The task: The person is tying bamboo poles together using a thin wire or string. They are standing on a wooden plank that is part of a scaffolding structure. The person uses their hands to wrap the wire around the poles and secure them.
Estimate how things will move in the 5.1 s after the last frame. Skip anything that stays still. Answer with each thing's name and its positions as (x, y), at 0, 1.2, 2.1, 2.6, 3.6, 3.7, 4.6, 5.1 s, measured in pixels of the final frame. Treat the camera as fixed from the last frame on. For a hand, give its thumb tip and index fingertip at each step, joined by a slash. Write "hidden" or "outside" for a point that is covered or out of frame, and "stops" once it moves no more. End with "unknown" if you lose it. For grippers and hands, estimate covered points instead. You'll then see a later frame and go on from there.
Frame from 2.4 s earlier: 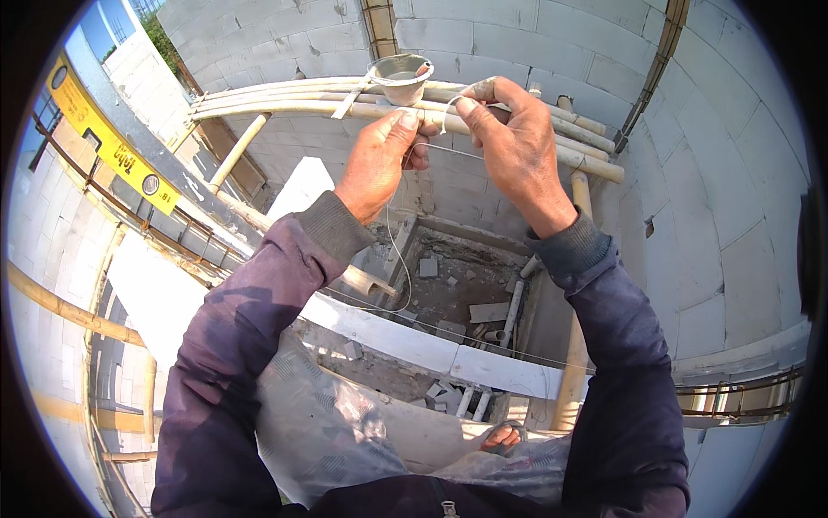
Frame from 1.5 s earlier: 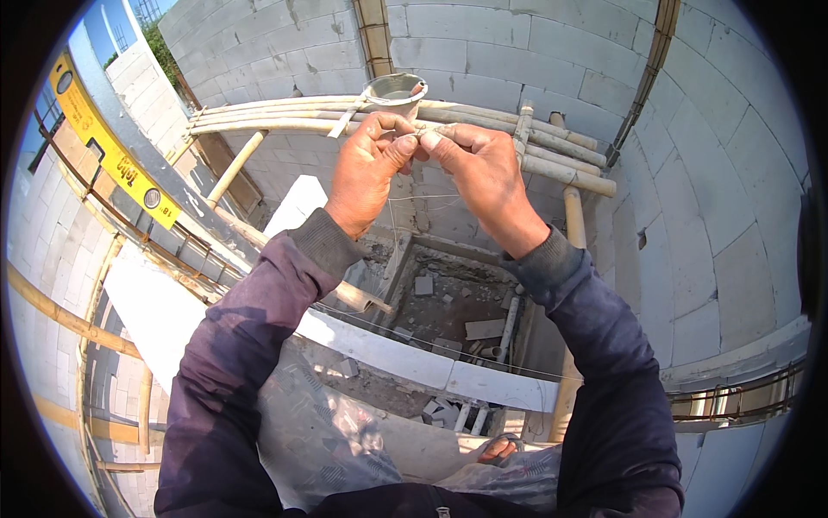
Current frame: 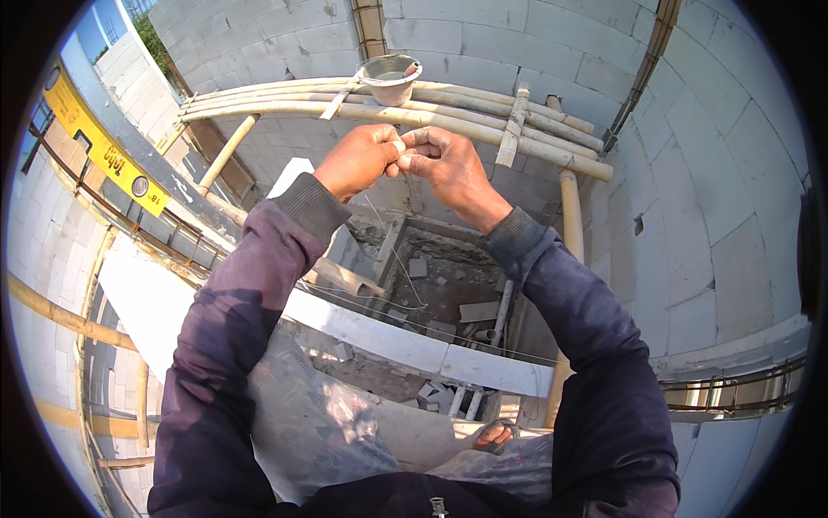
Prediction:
thin white string: (400, 154) (420, 141) (415, 149) (424, 157) (416, 156) (411, 155) (411, 161) (420, 202)
left hand: (399, 147)/(398, 158) (415, 143)/(417, 144) (407, 151)/(411, 149) (417, 155)/(413, 163) (411, 158)/(412, 159) (407, 155)/(406, 154) (401, 162)/(402, 168) (398, 156)/(401, 163)
right hand: (404, 156)/(401, 147) (424, 142)/(422, 143) (424, 150)/(424, 144) (430, 164)/(438, 161) (419, 164)/(422, 162) (418, 164)/(422, 162) (424, 161)/(427, 156) (519, 216)/(516, 231)

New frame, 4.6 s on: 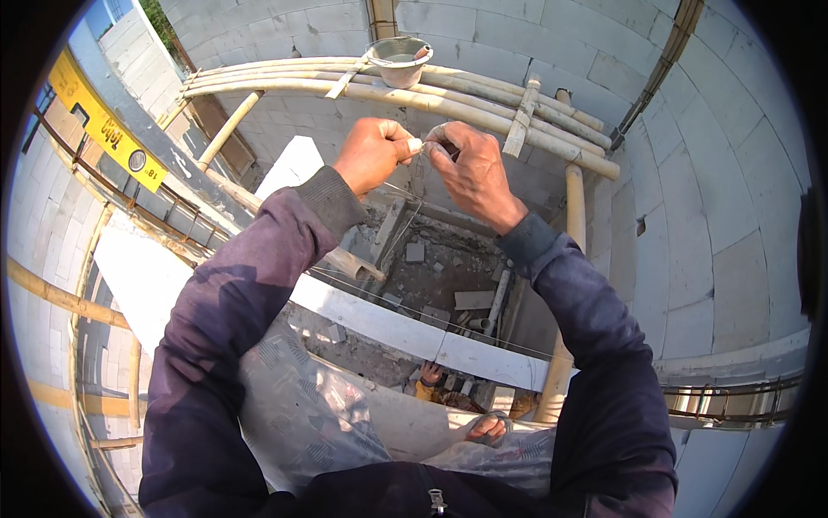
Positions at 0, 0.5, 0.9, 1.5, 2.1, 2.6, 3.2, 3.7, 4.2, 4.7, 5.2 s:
thin white string: (423, 144) (428, 187) (467, 176) (511, 203) (545, 226) (549, 224) (551, 250) (561, 245) (564, 249) (571, 244) (577, 279)
left hand: (413, 144)/(412, 150) (410, 138)/(411, 145) (463, 143)/(462, 147) unknown
right hand: (436, 145)/(440, 140) (539, 209)/(530, 224) (688, 448)/(667, 447) (556, 517)/(551, 517) outside (491, 500)/(494, 504) (450, 442)/(456, 442) (481, 448)/(484, 447) outside (598, 488)/(602, 487) (568, 283)/(574, 270)

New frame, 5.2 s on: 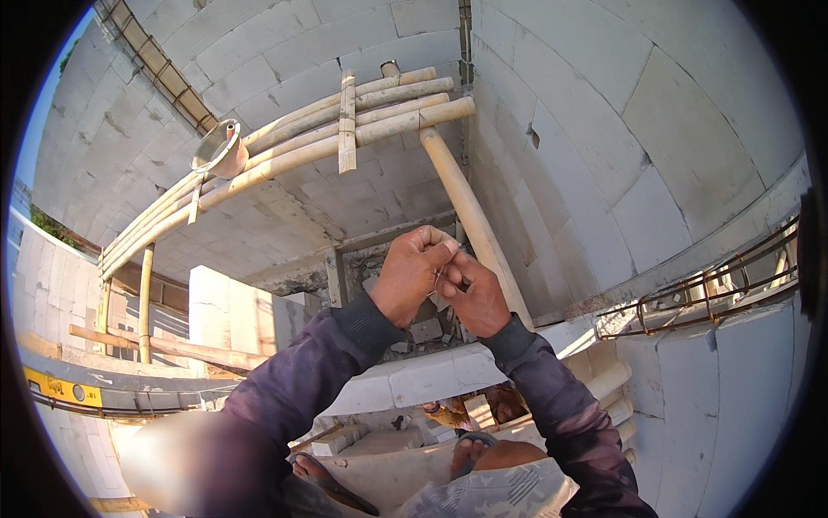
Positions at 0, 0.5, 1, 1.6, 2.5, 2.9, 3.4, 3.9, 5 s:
thin white string: (437, 278) (434, 281) (450, 279) (429, 291) (452, 317) (494, 275) (557, 363) (525, 391) (418, 296)
left hand: (450, 241)/(454, 249) (414, 300)/(412, 291) (423, 291)/(423, 288) (373, 299)/(370, 300) (369, 373)/(369, 374) (432, 334)/(435, 294) (519, 372)/(531, 341) (501, 360)/(510, 351) (476, 297)/(482, 280)
right hand: (435, 286)/(439, 264) (466, 260)/(458, 258) (483, 269)/(476, 260) (506, 267)/(495, 261) (536, 247)/(520, 239) (561, 247)/(556, 225) (554, 383)/(542, 372) (552, 446)/(547, 435) (567, 515)/(563, 517)

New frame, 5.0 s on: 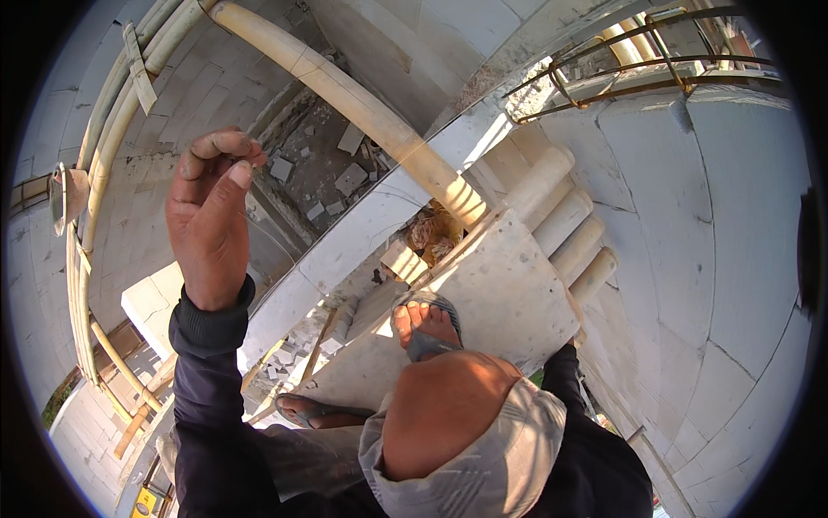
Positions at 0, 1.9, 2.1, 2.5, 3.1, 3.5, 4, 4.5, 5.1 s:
thin white string: (265, 175) (86, 317) (287, 178) (501, 118) (577, 105) (490, 120) (507, 116) (360, 56) (363, 84)
left hand: (236, 170)/(238, 139) (90, 333)/(114, 319) (157, 270)/(174, 267) (396, 128)/(383, 153) (522, 93)/(497, 98) outside outside/(598, 2) outside outside

